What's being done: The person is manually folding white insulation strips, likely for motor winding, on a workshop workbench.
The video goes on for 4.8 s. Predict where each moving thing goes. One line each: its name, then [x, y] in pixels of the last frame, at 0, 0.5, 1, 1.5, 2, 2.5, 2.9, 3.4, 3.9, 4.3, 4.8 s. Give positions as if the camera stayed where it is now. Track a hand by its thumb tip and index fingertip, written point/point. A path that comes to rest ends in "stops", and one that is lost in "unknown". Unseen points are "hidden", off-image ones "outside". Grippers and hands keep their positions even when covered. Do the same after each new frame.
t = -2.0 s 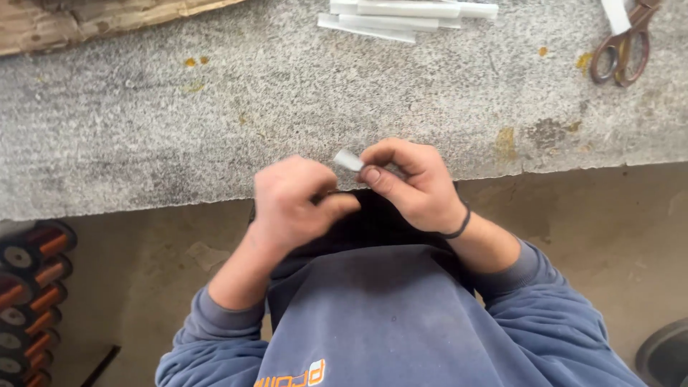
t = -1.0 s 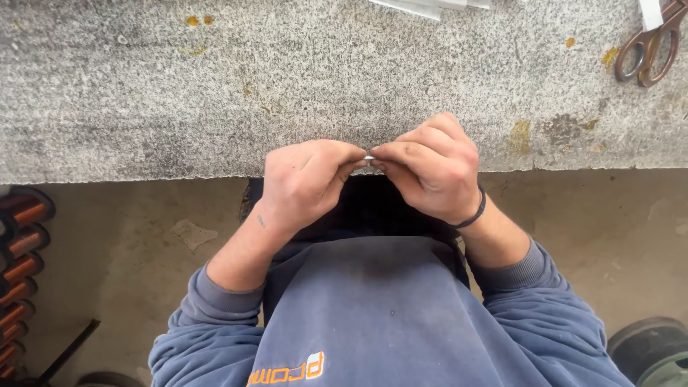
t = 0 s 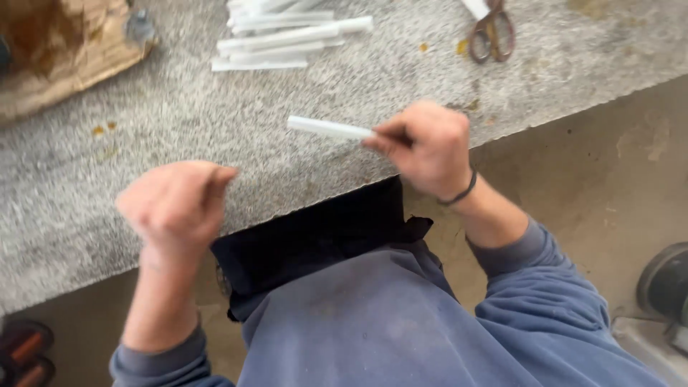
white insulation strip: [333, 129] [301, 76] outside stops
white insulation strip: hidden hidden hidden outside [412, 14] [310, 147] [300, 145] [296, 148] [289, 149] [294, 163] [276, 178]
left hand: [246, 170]/[225, 180] [313, 86]/[312, 66] [304, 74]/[285, 22] [276, 118]/[261, 89] [289, 140]/[264, 93] [294, 154]/[292, 139] [295, 150]/[290, 136] [297, 154]/[290, 139] [287, 155]/[279, 144] [285, 165]/[279, 162] [278, 187]/[262, 180]
right hand: [360, 145]/[379, 139] [385, 68]/[413, 47] outside outside [442, 24]/[443, 17] [319, 152]/[311, 137] [309, 150]/[300, 127] [307, 153]/[294, 138] [302, 147]/[290, 139] [306, 156]/[297, 153] [303, 172]/[282, 169]

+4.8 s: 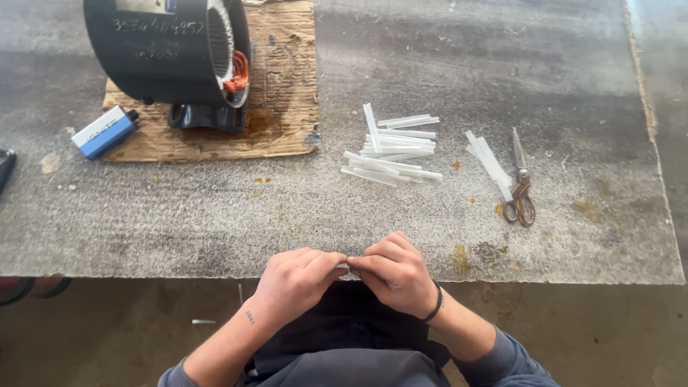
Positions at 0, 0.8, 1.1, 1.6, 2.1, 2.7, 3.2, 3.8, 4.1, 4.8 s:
white insulation strip: [345, 266] [357, 285] [356, 288] [374, 316] [345, 268] [362, 286] [367, 286] [359, 292] [358, 293] [373, 292]
left hand: [344, 272]/[338, 263] [321, 288]/[329, 282] [329, 291]/[327, 287] [331, 314]/[349, 302] [321, 271]/[323, 259] [349, 298]/[351, 277] [355, 300]/[357, 283] [360, 300]/[357, 293] [357, 304]/[354, 298] [355, 297]/[345, 294]
right hand: [361, 270]/[352, 260] [373, 290]/[373, 282] [371, 292]/[369, 285] [378, 320]/[377, 311] [399, 284]/[402, 275] [356, 300]/[360, 290] [377, 295]/[378, 281] [368, 300]/[368, 290] [370, 305]/[371, 295] [384, 309]/[403, 302]

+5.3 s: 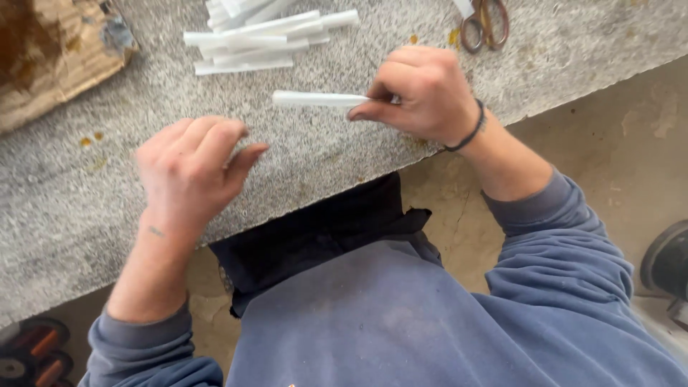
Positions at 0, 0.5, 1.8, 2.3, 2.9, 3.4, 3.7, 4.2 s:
white insulation strip: [323, 100] [245, 32] [226, 45] stops
white insulation strip: hidden hidden outside [333, 72] [261, 198] hidden hidden hidden
white insulation strip: hidden hidden hidden hidden hidden outside outside [374, 86]
left hand: [267, 137]/[232, 149] [243, 76]/[234, 33] [250, 95]/[247, 85] [250, 101]/[228, 55] [244, 222]/[242, 214] [184, 323]/[184, 314] [244, 305]/[246, 281] [300, 182]/[296, 143]
right hand: [350, 119]/[382, 101] outside outside [360, 75]/[351, 61] [429, 28]/[432, 21] outside outside [386, 69]/[385, 71]

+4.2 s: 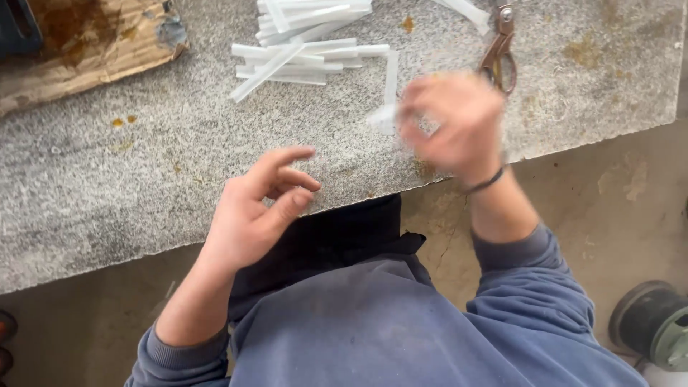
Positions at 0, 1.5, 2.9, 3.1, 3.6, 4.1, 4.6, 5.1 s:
white insulation strip: [396, 116] [300, 208] [314, 225] [315, 234] [303, 230] [299, 228] [303, 210] [289, 210]
left hand: [315, 198]/[315, 159] [303, 213]/[296, 207] [298, 228]/[296, 224] [299, 239]/[288, 246] [295, 240]/[269, 246] [281, 233]/[276, 224] [312, 223]/[304, 216] [290, 217]/[286, 199]
right hand: [409, 102]/[409, 104] [325, 205]/[318, 198] [342, 225]/[334, 218] [347, 229]/[347, 219] [345, 225]/[351, 214] [340, 224]/[345, 216] [325, 205]/[322, 190] [305, 215]/[296, 192]

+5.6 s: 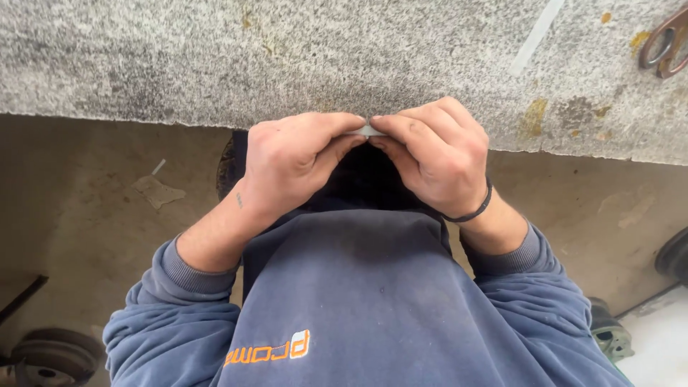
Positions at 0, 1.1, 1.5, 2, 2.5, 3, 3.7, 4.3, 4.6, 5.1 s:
white insulation strip: [368, 130] [393, 154] [411, 115] outside hidden hidden hidden hidden hidden hidden
white insulation strip: [539, 32] [539, 32] [539, 32] [429, 125] [420, 134] [396, 123] [401, 133] [405, 155] [407, 169] [400, 157]
left hand: [359, 138]/[357, 119] [351, 158]/[349, 154] [354, 104]/[351, 99] [403, 17]/outside [411, 136]/[418, 119] [397, 126]/[394, 109] [400, 140]/[400, 124] [401, 144]/[401, 139] [381, 154]/[381, 154] [388, 149]/[389, 147]
right hand: [377, 133]/[380, 119] [416, 152]/[428, 147] [437, 124]/[462, 116] [432, 157]/[449, 129] [440, 137]/[461, 123] [410, 130]/[420, 114] [410, 133]/[416, 124] [421, 148]/[428, 142] [448, 158]/[453, 157] [414, 154]/[430, 136]

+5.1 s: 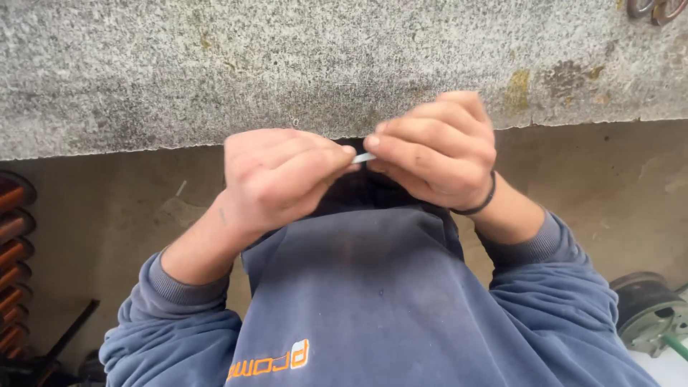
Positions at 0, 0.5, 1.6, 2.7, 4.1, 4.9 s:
white insulation strip: [363, 158] [348, 164] [343, 136] [341, 145] [361, 122] [461, 78]
left hand: [344, 153]/[341, 152] [343, 164]/[324, 151] [336, 144]/[338, 124] [336, 147]/[330, 138] [352, 127]/[338, 116] [392, 64]/[413, 60]
right hand: [376, 153]/[386, 132] [377, 154]/[382, 146] [353, 141]/[360, 115] [359, 139]/[360, 130] [373, 128]/[384, 103] [483, 87]/[487, 69]

